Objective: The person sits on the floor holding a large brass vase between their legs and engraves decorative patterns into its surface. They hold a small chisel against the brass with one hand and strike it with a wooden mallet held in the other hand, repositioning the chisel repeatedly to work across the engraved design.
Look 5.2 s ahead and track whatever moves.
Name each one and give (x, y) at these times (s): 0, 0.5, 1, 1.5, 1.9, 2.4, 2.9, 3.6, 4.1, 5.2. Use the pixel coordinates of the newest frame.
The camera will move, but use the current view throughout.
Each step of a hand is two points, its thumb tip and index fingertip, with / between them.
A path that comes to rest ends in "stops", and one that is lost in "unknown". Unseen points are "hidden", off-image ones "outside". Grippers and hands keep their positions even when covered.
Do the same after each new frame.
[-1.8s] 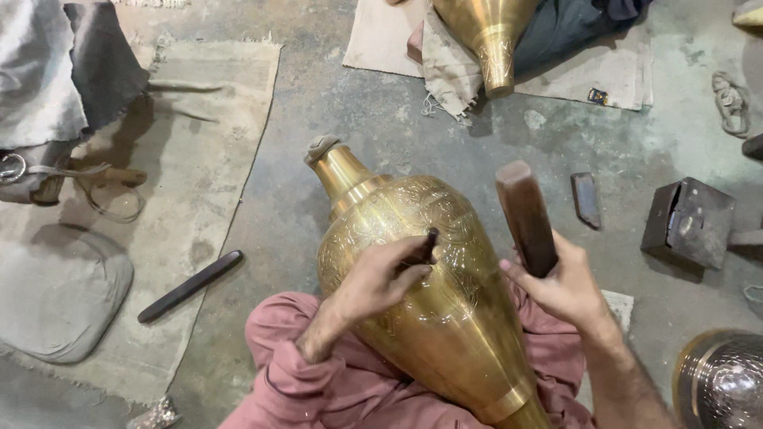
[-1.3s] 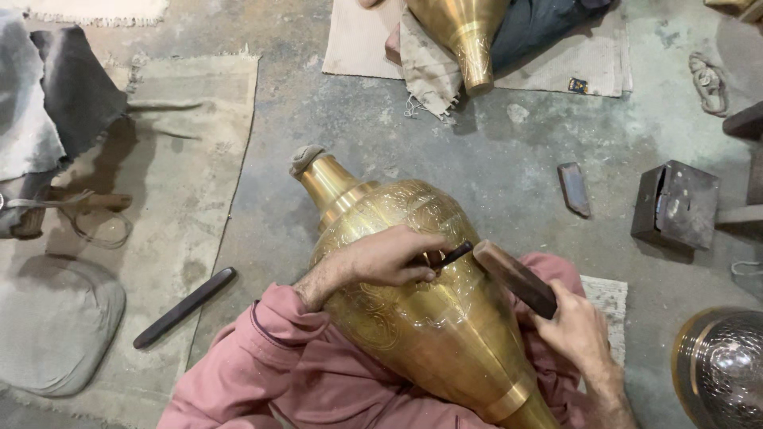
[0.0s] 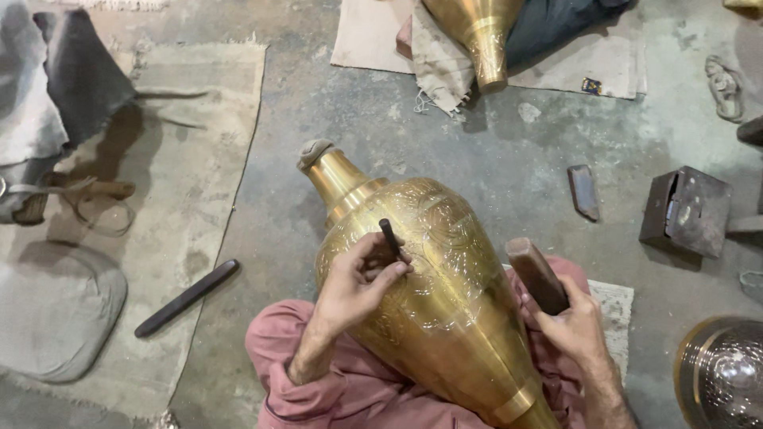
wooden bar mallet: (541, 281) (509, 258) (444, 286) (434, 271) (450, 218) (456, 204) (473, 210) (441, 226) (440, 271) (482, 218)
small dark chisel: (391, 240) (379, 300) (383, 313) (386, 326) (387, 285) (402, 250) (404, 257) (391, 273) hidden (381, 291)
left hand: (402, 269)/(401, 246) (402, 295)/(390, 287) (404, 309)/(383, 302) (404, 303)/(389, 292) (403, 285)/(394, 275) (408, 275)/(407, 262) (407, 282)/(405, 260) (405, 291)/(403, 277) (411, 304)/(395, 297) (406, 291)/(389, 278)
right hand: (526, 298)/(542, 279) (520, 267)/(512, 244) (443, 269)/(450, 253) (424, 271)/(431, 258) (443, 220)/(439, 207) (487, 216)/(479, 197) (488, 217)/(479, 197) (460, 221)/(454, 213) (428, 275)/(432, 260) (497, 218)/(483, 202)

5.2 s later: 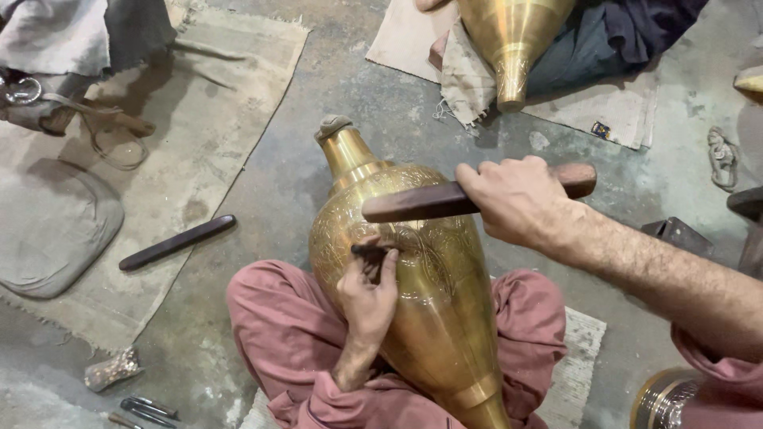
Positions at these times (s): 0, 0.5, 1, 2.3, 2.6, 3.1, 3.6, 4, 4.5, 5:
wooden bar mallet: (477, 195) (489, 178) (476, 165) (433, 243) (449, 215) (409, 214) (448, 174) (456, 172) (466, 169) (475, 207)
small dark chisel: (371, 249) (391, 214) (387, 219) hidden hidden hidden (383, 240) (388, 231) (405, 217) (387, 211)
left hand: (394, 254)/(381, 238) (397, 237)/(393, 209) (395, 240)/(387, 220) (396, 280)/(385, 271) (396, 272)/(385, 262) (398, 256)/(387, 244) (398, 248)/(392, 239) (397, 246)/(392, 235) (408, 242)/(409, 221) (397, 231)/(391, 205)
right hand: (491, 198)/(481, 181) (496, 196)/(495, 171) (485, 172)/(475, 154) (418, 231)/(423, 211) (416, 222)/(424, 203) (415, 200)/(425, 189) (441, 172)/(438, 164) (455, 179)/(451, 158) (477, 185)/(477, 162) (489, 228)/(493, 206)

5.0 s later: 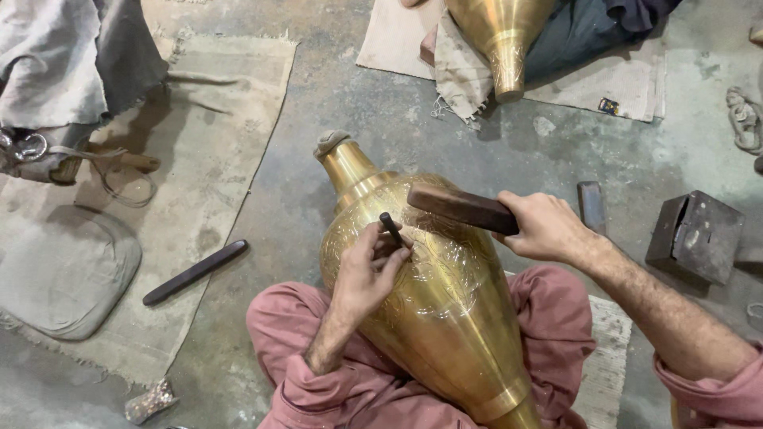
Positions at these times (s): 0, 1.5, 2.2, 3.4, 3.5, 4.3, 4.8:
wooden bar mallet: (483, 213) (520, 269) (524, 241) (489, 214) (497, 214) (517, 214) (520, 272)
small dark chisel: (392, 231) (449, 249) (440, 236) (393, 240) (393, 241) (427, 242) (446, 250)
left hand: (405, 251)/(396, 224) (423, 258)/(462, 242) (426, 254)/(451, 229) (403, 259)/(393, 231) (404, 260)/(391, 233) (403, 265)/(429, 232) (425, 268)/(451, 243)
right hand: (499, 234)/(502, 211) (534, 294)/(542, 260) (524, 254)/(532, 235) (508, 222)/(497, 200) (504, 217)/(497, 198) (516, 222)/(519, 199) (532, 297)/(531, 268)

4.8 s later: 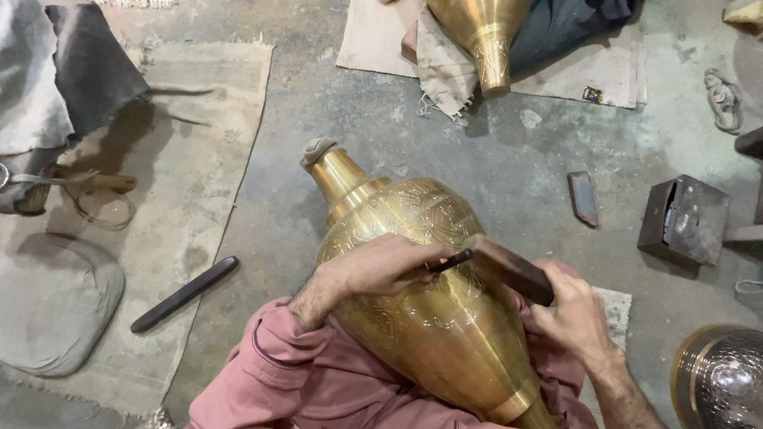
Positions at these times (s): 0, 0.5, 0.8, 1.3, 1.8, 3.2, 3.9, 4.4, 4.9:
wooden bar mallet: (522, 274) (571, 232) (512, 232) (454, 211) (466, 237) (507, 275) (529, 258) (549, 280) (534, 313)
small dark chisel: (449, 262) (443, 264) (422, 256) (382, 285) (380, 259) (448, 262) (441, 262) (450, 272) (455, 292)
left hand: (428, 282)/(454, 255) (422, 282)/(447, 255) (412, 278)/(423, 247) (395, 294)/(376, 273) (396, 282)/(388, 256) (427, 278)/(453, 254) (422, 280)/(447, 253) (423, 280)/(459, 264) (424, 295)/(453, 286)
right hand: (536, 299)/(533, 269) (524, 258)/(535, 241) (519, 241)/(521, 214) (444, 212)/(437, 201) (495, 250)/(486, 221) (526, 304)/(531, 272) (527, 280)/(537, 256) (524, 284)/(538, 269) (526, 314)/(541, 296)

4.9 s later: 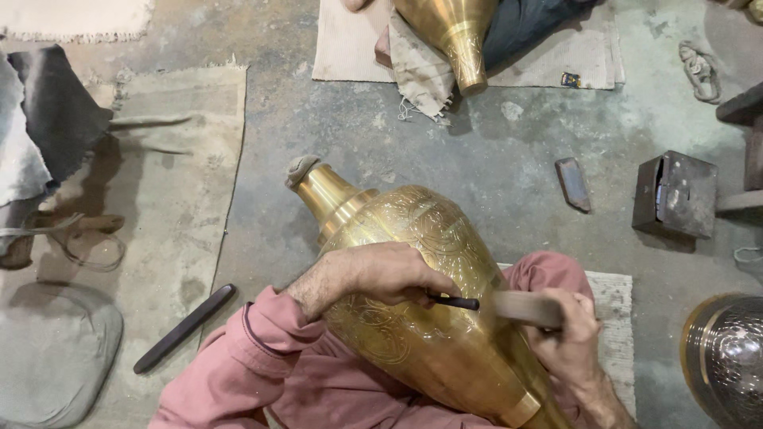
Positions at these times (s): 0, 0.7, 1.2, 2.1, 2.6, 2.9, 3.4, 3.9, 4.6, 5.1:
wooden bar mallet: (536, 311) (583, 299) (568, 296) (531, 280) (516, 314) (527, 313) (496, 305) (558, 281) (490, 268) (392, 290)
small dark chisel: (454, 302) (449, 291) (452, 293) (445, 278) (451, 291) (450, 294) (452, 295) (387, 267) (375, 292) (379, 304)
left hand: (424, 308)/(451, 296) (419, 300)/(454, 282) (423, 301)/(453, 287) (425, 295)/(448, 272) (425, 302)/(452, 287) (423, 303)/(455, 288) (424, 305)/(450, 291) (399, 291)/(394, 262) (400, 299)/(385, 286) (398, 302)/(376, 292)
right hand: (529, 313)/(541, 293) (532, 295)/(545, 285) (528, 293)/(540, 283) (532, 321)/(548, 304) (518, 366)/(543, 334) (504, 363)/(535, 329) (497, 362)/(523, 326) (532, 345)/(541, 318) (533, 305)/(509, 251) (481, 279)/(405, 262)

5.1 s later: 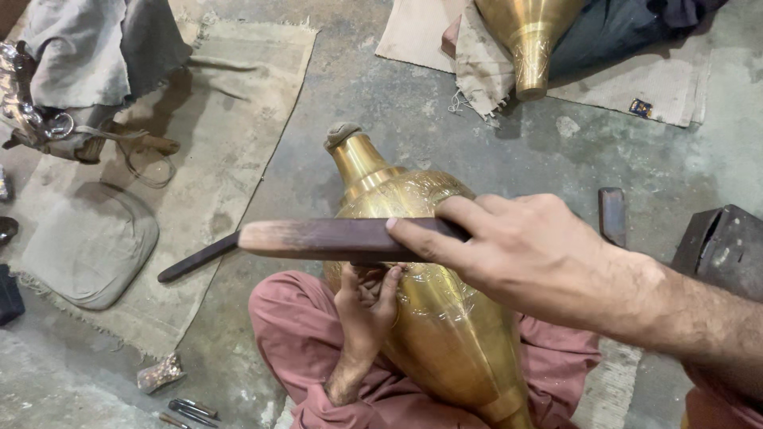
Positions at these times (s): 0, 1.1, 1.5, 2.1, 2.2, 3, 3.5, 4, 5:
wooden bar mallet: (381, 241) (479, 206) (530, 220) (496, 220) (500, 203) (448, 209) (430, 209) (431, 225) (471, 272)
small dark chisel: (376, 267) (366, 230) (362, 244) (390, 243) (390, 244) (398, 246) (397, 245) (393, 261) hidden
left hand: (394, 270)/(376, 255) (386, 249)/(376, 224) (385, 264)/(375, 244) (400, 257)/(386, 229) (400, 258)/(388, 230) (403, 258)/(396, 239) (402, 263)/(393, 234) (399, 272)/(386, 252) (401, 294)/(386, 281)
right hand: (468, 255)/(398, 217) (515, 267)/(535, 201) (520, 277)/(534, 230) (515, 233)/(518, 210) (520, 215)/(508, 190) (480, 222)/(456, 192) (470, 218)/(449, 193) (445, 225)/(436, 210) (460, 261)/(444, 246)

